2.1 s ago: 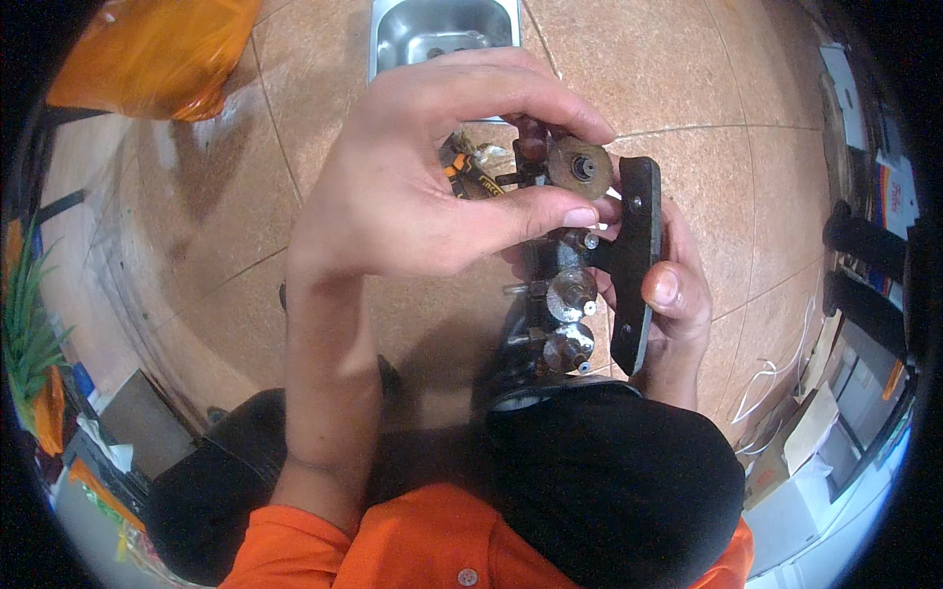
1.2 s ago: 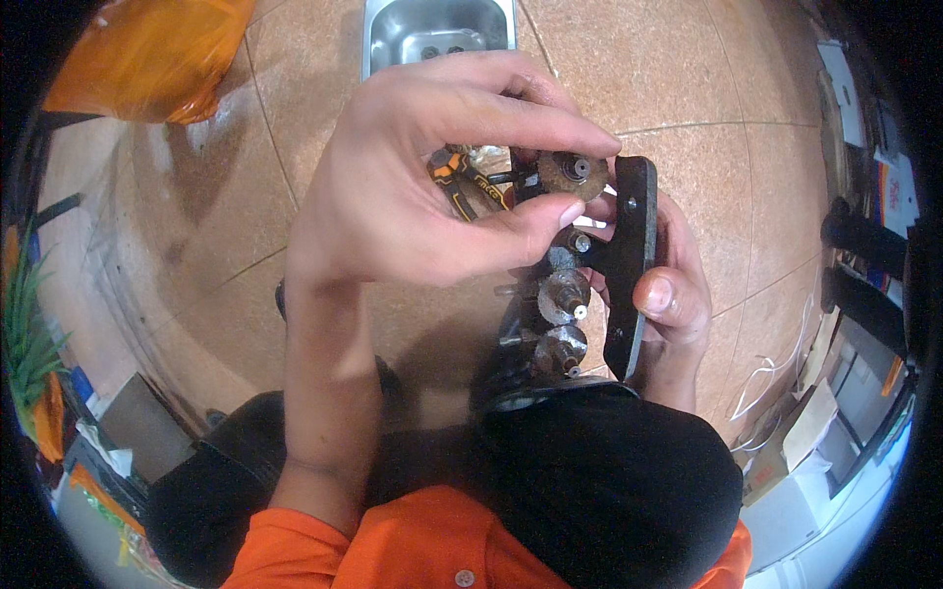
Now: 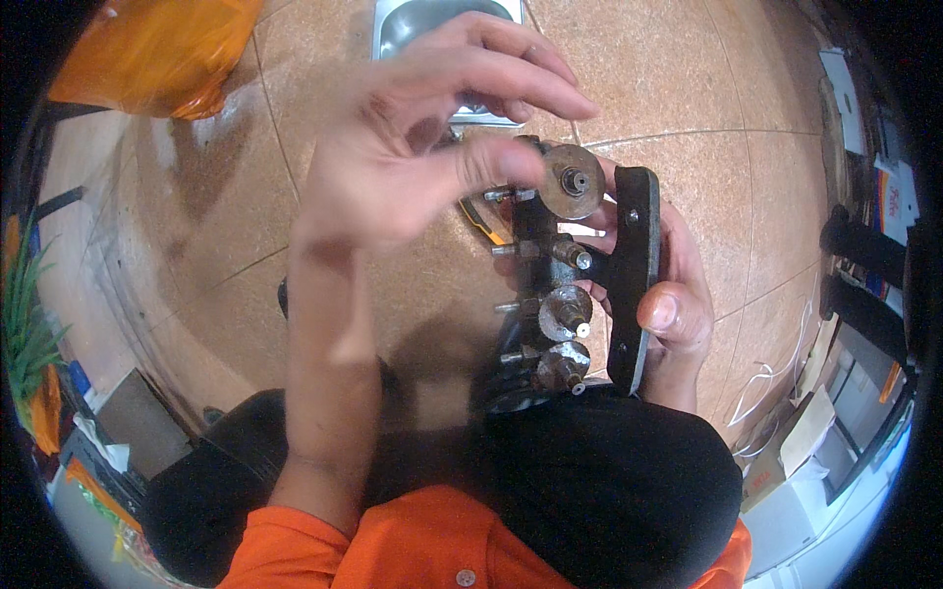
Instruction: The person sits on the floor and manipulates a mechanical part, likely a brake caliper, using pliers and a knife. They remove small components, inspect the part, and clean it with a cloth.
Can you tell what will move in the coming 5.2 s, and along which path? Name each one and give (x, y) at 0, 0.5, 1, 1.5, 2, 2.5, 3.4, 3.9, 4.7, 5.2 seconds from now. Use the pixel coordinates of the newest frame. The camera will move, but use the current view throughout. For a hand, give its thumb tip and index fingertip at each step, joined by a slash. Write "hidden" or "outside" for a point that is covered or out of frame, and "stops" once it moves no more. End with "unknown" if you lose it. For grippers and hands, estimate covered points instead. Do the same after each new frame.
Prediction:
black metal gas valve manifold with bracket: (569, 280) (560, 280) (573, 268) (589, 252) (606, 251) (605, 263) (607, 274) (613, 270) (619, 269) (619, 264)
round brass disc: (570, 181) (559, 189) (573, 178) (600, 160) (624, 155) (624, 167) (618, 173) (632, 171) (641, 178) (640, 172)
left hand: (532, 208)/(560, 81) (536, 160)/(552, 49) (522, 125)/(532, 28) (560, 119)/outside (568, 118)/(564, 10) (585, 189)/(634, 137) (586, 216)/(629, 150) (599, 208)/(651, 92) (613, 149)/(649, 42) (607, 145)/(653, 47)
right hand: (650, 309)/(566, 151) (629, 314)/(558, 154) (651, 286)/(560, 160) (690, 254)/(566, 161) (758, 245)/(573, 159) (746, 257)/(571, 163) (723, 278)/(574, 162) (752, 278)/(572, 159) (758, 270)/(582, 148) (749, 259)/(601, 169)

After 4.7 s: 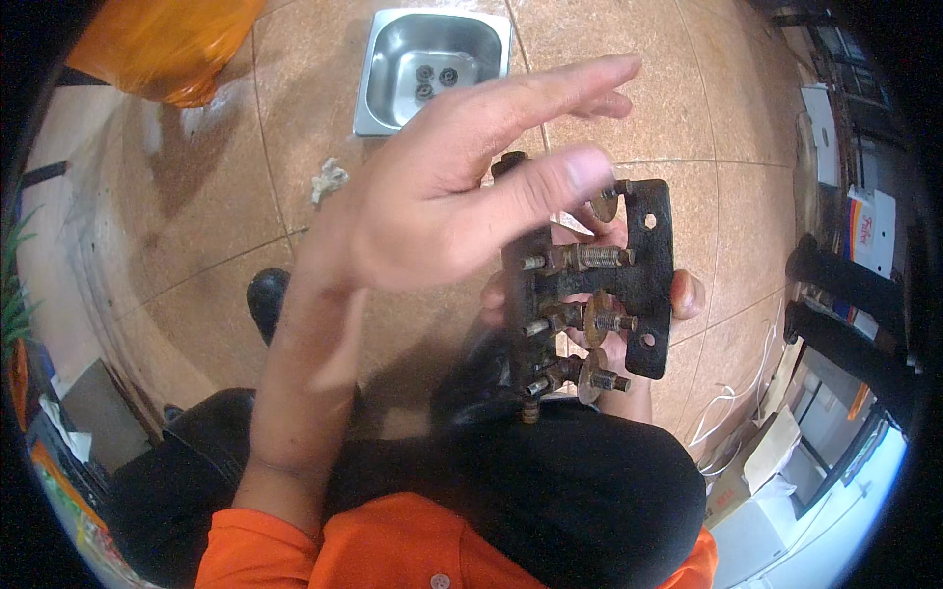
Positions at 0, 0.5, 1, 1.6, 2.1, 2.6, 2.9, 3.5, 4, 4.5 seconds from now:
black metal gas valve manifold with bracket: (579, 283) (580, 279) (589, 290) (587, 281) (579, 273) (584, 271) (582, 273) (582, 263) (586, 255) (589, 242)
round brass disc: (603, 197) (603, 192) (606, 217) (602, 203) (596, 197) (603, 194) (599, 201) (605, 200) (609, 193) (608, 180)
round brass disc: hidden (438, 103) (438, 103) (438, 103) (438, 103) (438, 103) (438, 103) hidden hidden (600, 186)
left hand: (579, 170)/(622, 75) (574, 167)/(626, 79) (604, 240)/(635, 176) (595, 185)/(622, 140) (593, 185)/(623, 140) (597, 177)/(618, 141) (590, 151)/(617, 105) (461, 93)/(462, 71) (438, 85)/(445, 77) (565, 184)/(580, 180)
right hand: (714, 285)/(552, 169) (706, 277)/(569, 191) (669, 284)/(570, 217) (665, 267)/(573, 218) (676, 270)/(558, 195) (699, 271)/(581, 191) (690, 272)/(568, 196) (665, 261)/(557, 199) (671, 254)/(565, 193) (660, 244)/(584, 186)

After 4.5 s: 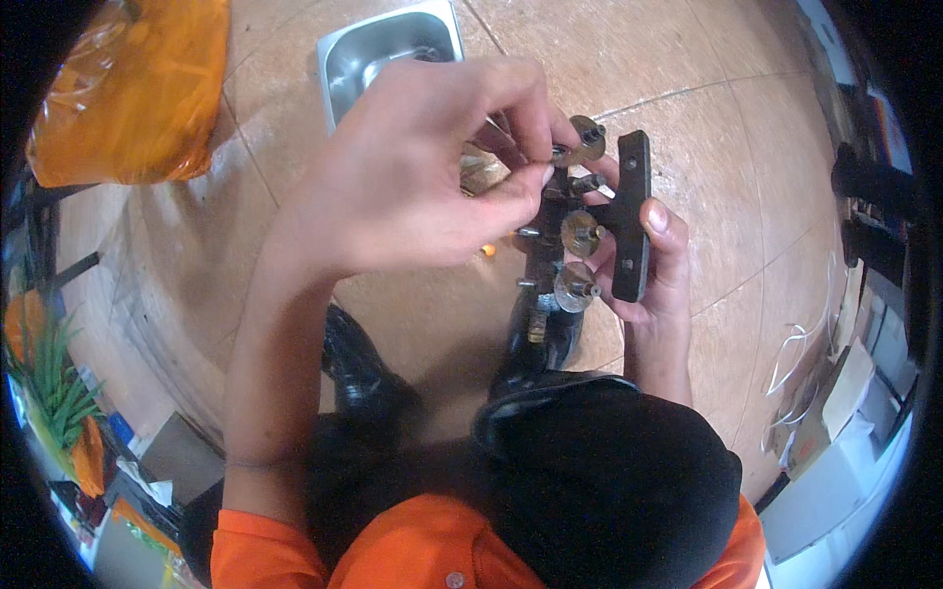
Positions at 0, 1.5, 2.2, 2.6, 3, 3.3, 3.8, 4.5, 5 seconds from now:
black metal gas valve manifold with bracket: (582, 215) (602, 232) (603, 233) (601, 240) (599, 237) (593, 232) (579, 238) (571, 236) (569, 230)
round brass disc: (585, 138) (594, 140) (592, 133) (589, 144) (590, 135) (584, 135) (573, 136) (557, 138) (563, 130)
round brass disc: (551, 156) (602, 206) (598, 202) (594, 213) (594, 202) (594, 212) (578, 207) (556, 199) (564, 192)
left hand: (520, 164)/(528, 156) (571, 229)/(591, 188) (565, 224)/(591, 180) (563, 233)/(596, 186) (553, 217)/(599, 181) (542, 210)/(602, 185) (547, 223)/(602, 199) (532, 218)/(552, 163) (541, 209)/(570, 164)
right hand: (655, 201)/(570, 150) (653, 223)/(590, 154) (659, 224)/(585, 148) (655, 232)/(584, 155) (657, 228)/(583, 154) (651, 224)/(573, 157) (621, 227)/(558, 153) (610, 218)/(562, 147) (608, 213)/(561, 140)

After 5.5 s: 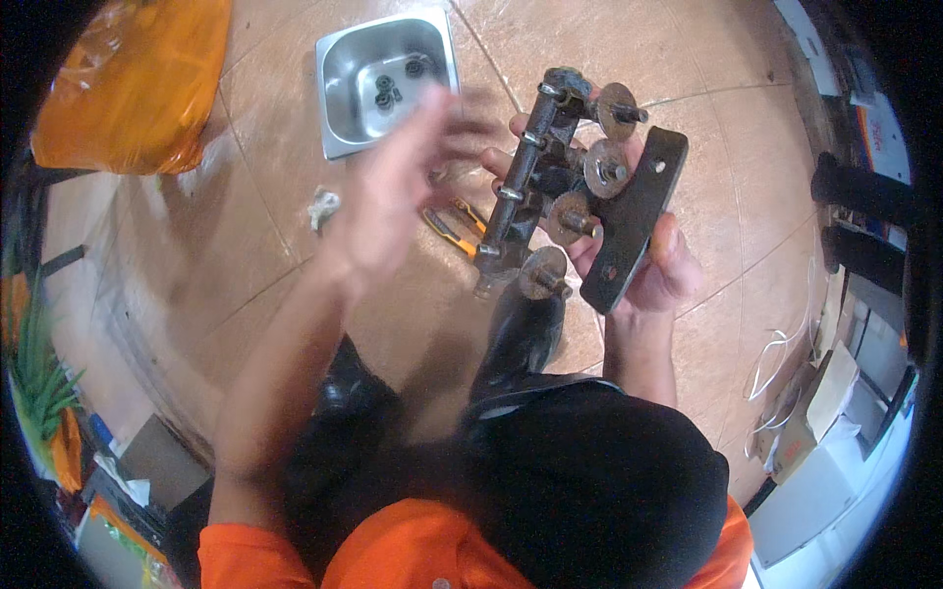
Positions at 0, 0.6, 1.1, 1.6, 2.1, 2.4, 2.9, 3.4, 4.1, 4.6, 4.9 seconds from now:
black metal gas valve manifold with bracket: (575, 191) (523, 133) (528, 116) (537, 115) (548, 123) (551, 119) (558, 120) (571, 123) (516, 137) (523, 134) (529, 137)
round brass disc: (616, 112) (585, 88) (609, 78) (611, 89) (619, 108) (621, 107) (626, 109) (619, 116) (570, 108) (576, 111) (579, 120)
round brass disc: (606, 168) (559, 140) (582, 128) (588, 134) (591, 147) (595, 149) (600, 152) (591, 150) (561, 149) (564, 148) (565, 161)
left hand: (461, 106)/(513, 111) (479, 95)/(497, 91) (512, 110)/(490, 73) (528, 123)/(500, 91) (540, 142)/(503, 88) (543, 141)/(503, 88) (549, 141)/(508, 87) (563, 166)/(522, 78) (498, 118)/(494, 110) (508, 127)/(492, 105) (513, 126)/(498, 111)
right hand: (671, 215)/(590, 115) (655, 183)/(695, 115) (580, 164)/(602, 109) (578, 167)/(596, 115) (597, 166)/(595, 138) (588, 174)/(596, 131) (591, 177)/(599, 133) (590, 167)/(579, 141) (565, 173)/(578, 129) (556, 170)/(565, 146) (559, 185)/(566, 147)

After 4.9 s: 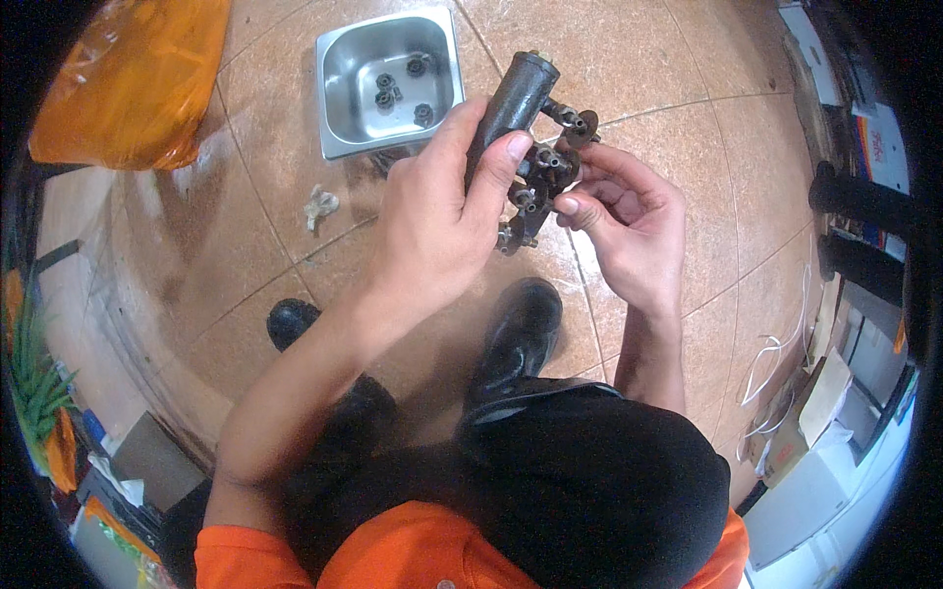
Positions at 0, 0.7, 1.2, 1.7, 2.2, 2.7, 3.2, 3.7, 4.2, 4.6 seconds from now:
black metal gas valve manifold with bracket: (530, 144) (530, 148) (406, 65) (337, 46) (343, 70) (387, 62) stops
orange and black pliers: (385, 159) (385, 159) (428, 205) (522, 208) (500, 181) (523, 157) (527, 151) (533, 155) (526, 155) (527, 160)
round brass disc: (582, 128) (569, 130) (442, 60) (303, 19) (315, 54) (406, 14) (397, 2) (406, 21) (398, 21) (396, 25)
round brass disc: (566, 168) hidden hidden (347, 29) (385, 59) (455, 45) (455, 18) (447, 31) stops
left hand: (515, 134)/(500, 117) (515, 138)/(492, 132) (340, 52)/(368, 44) (375, 82)/(373, 28) (347, 135)/(349, 48) (398, 117)/(393, 40) (423, 104)/(401, 32) (411, 118)/(392, 46) (419, 111)/(423, 41) (423, 107)/(396, 51)
right hand: (559, 193)/(567, 154) (561, 184)/(571, 150) (460, 244)/(460, 218) (581, 339)/(526, 293) (601, 321)/(530, 260) (579, 308)/(586, 267) (578, 328)/(583, 267) (600, 327)/(578, 265) (591, 328)/(566, 262) (586, 341)/(561, 272)

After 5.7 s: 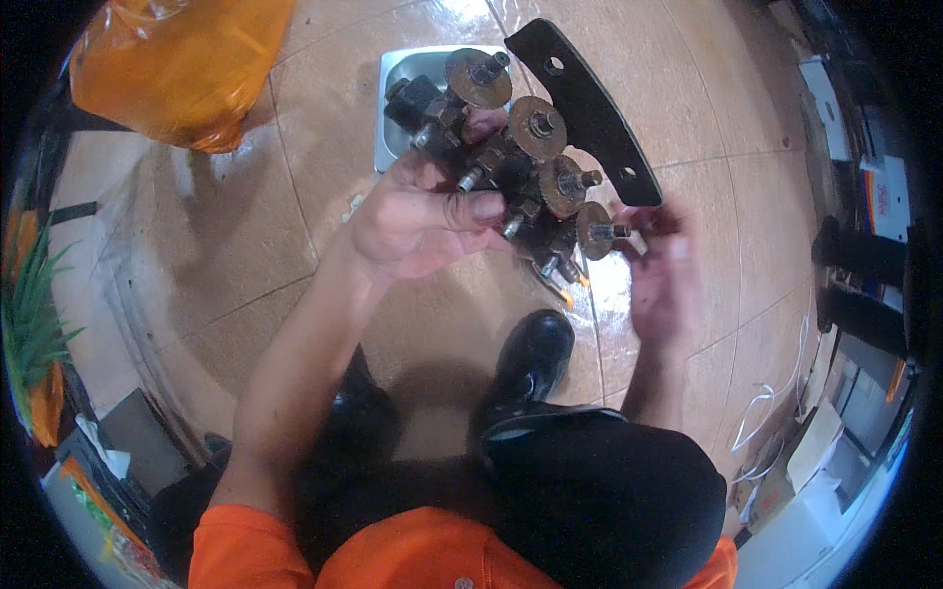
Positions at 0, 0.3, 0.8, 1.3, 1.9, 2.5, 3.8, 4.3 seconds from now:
black metal gas valve manifold with bracket: (523, 155) (552, 240) (571, 241) (565, 269) (545, 274) (546, 273) (556, 270) (555, 268)
round brass disc: (477, 78) (544, 155) (571, 172) hidden hidden hidden hidden hidden
round brass disc: (536, 128) (566, 214) (582, 218) (556, 242) (528, 250) (529, 245) (543, 239) (543, 237)
left hand: (481, 206)/(518, 110) (502, 251)/(555, 194) (495, 218)/(492, 188) (532, 259)/(581, 217) (507, 268)/(558, 244) (507, 258)/(563, 239) (533, 265)/(565, 213) (529, 260)/(564, 215)
right hand: (684, 240)/(646, 192) (670, 244)/(549, 180) (657, 232)/(569, 178) (626, 229)/(544, 216) (600, 230)/(522, 229) (603, 229)/(519, 228) (619, 226)/(534, 222) (616, 226)/(532, 227)

